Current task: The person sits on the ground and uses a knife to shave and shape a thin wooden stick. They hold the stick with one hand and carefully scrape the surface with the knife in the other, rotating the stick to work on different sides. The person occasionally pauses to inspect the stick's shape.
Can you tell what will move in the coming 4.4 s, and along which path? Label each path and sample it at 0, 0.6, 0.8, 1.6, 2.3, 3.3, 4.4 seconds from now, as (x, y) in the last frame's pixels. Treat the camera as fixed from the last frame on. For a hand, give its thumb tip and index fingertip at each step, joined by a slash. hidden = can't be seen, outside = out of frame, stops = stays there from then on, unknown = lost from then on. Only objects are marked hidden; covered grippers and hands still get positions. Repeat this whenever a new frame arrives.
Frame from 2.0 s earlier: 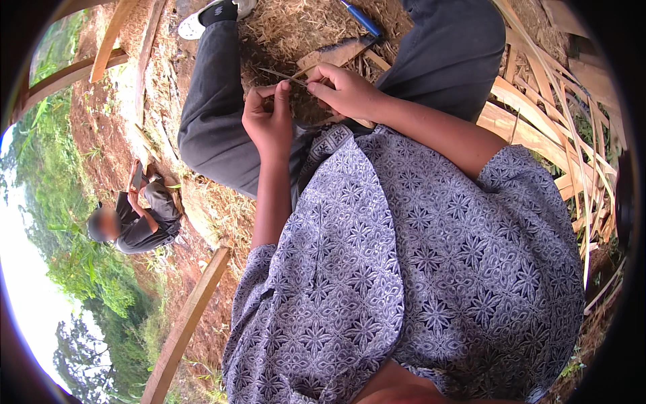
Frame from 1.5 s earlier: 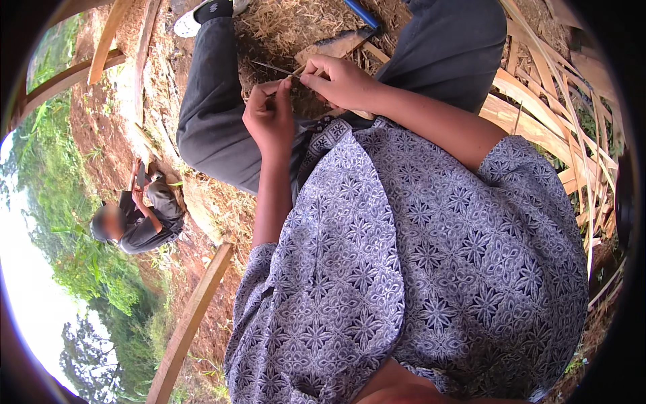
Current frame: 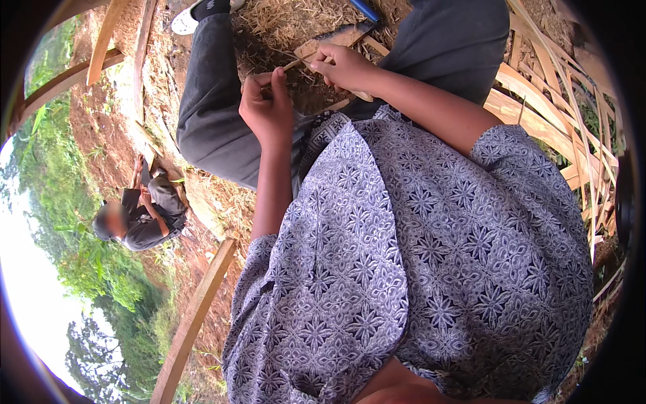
knife with wooden handle: (329, 73) (306, 74) (304, 72) (322, 75) (312, 75) (317, 76) (308, 79)
left hand: (280, 72)/(276, 84) (277, 70)/(272, 85) (277, 69)/(272, 84) (275, 71)/(266, 83) (281, 78)/(269, 85) (280, 79)/(266, 86) (277, 77)/(263, 87)

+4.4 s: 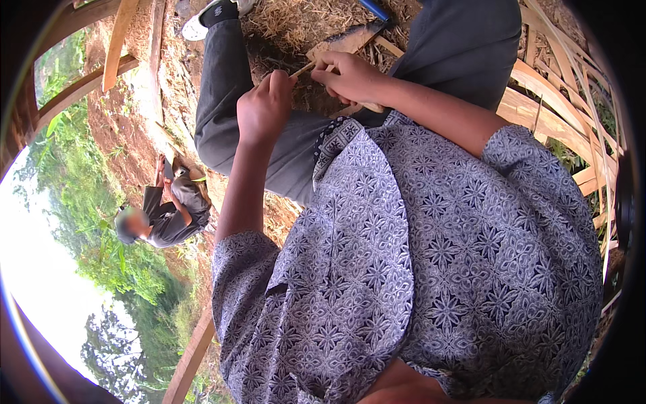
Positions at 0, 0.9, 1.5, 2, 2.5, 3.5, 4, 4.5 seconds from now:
thin wooden stick: (302, 70) (304, 68) (306, 70) (300, 74) (303, 73) (307, 70) (320, 86) (336, 83)
knife with wooden handle: (325, 80) (334, 74) (329, 77) (326, 81) (314, 86) (352, 59) (339, 82) (344, 88)
left hand: (294, 79)/(281, 89) (294, 79)/(281, 91) (294, 81)/(282, 93) (289, 83)/(278, 95) (294, 82)/(282, 93) (288, 82)/(282, 90) (316, 102)/(310, 112) (341, 107)/(329, 121)
right hand: (315, 76)/(320, 79) (316, 76)/(322, 79) (312, 80)/(318, 82) (313, 81)/(319, 84) (315, 80)/(320, 83) (341, 50)/(341, 46) (340, 79)/(342, 75) (351, 88)/(359, 85)

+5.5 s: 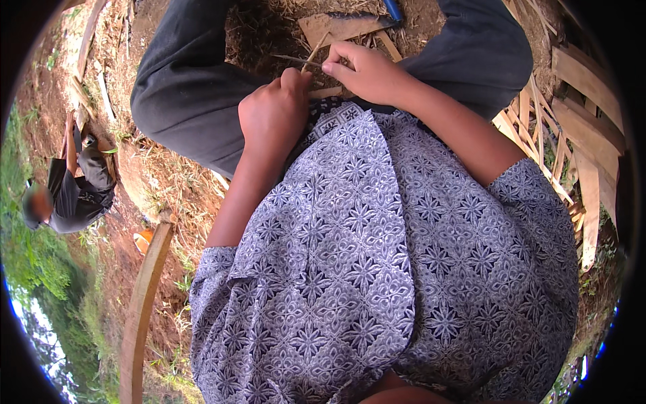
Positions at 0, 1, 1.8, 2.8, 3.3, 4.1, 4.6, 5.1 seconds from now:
thin wooden stick: (312, 57) (292, 34) (294, 48) (297, 45) (296, 46) (292, 47) (286, 49) (286, 48)
knife with wooden handle: (329, 69) (361, 16) (366, 20) stops
left hand: (308, 79)/(292, 92) (268, 49)/(270, 61) (282, 61)/(273, 72) (281, 56)/(271, 72) (279, 60)/(270, 76) (276, 57)/(270, 75) (272, 56)/(268, 77) (272, 63)/(266, 74)
right hand: (326, 64)/(333, 62) (345, 18)/(350, 10) (320, 31)/(305, 20) (305, 41)/(293, 30) (312, 47)/(306, 36) (307, 45)/(290, 35) (288, 49)/(272, 41) (306, 37)/(293, 29)

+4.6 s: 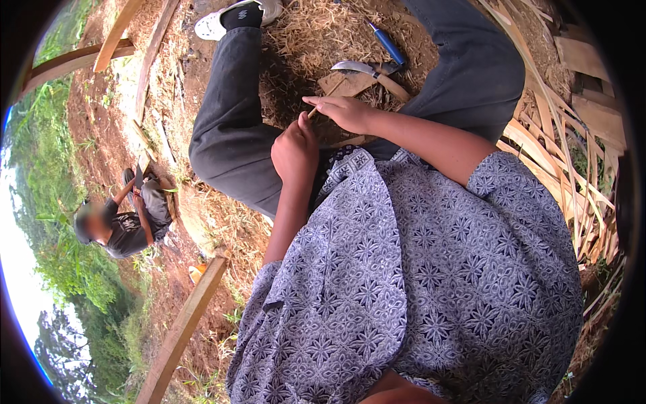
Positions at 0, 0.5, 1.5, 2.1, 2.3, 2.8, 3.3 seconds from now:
left hand: (305, 116)/(306, 133) (306, 122)/(303, 132) (304, 127)/(305, 137) (309, 132)/(309, 143) (310, 130)/(311, 141) (311, 130)/(310, 139) (305, 129)/(306, 139)
right hand: (320, 107)/(306, 100) (335, 93)/(324, 86) (326, 101)/(313, 94) (331, 113)/(318, 109) (337, 103)/(325, 98) (335, 102)/(321, 95) (334, 98)/(323, 93)

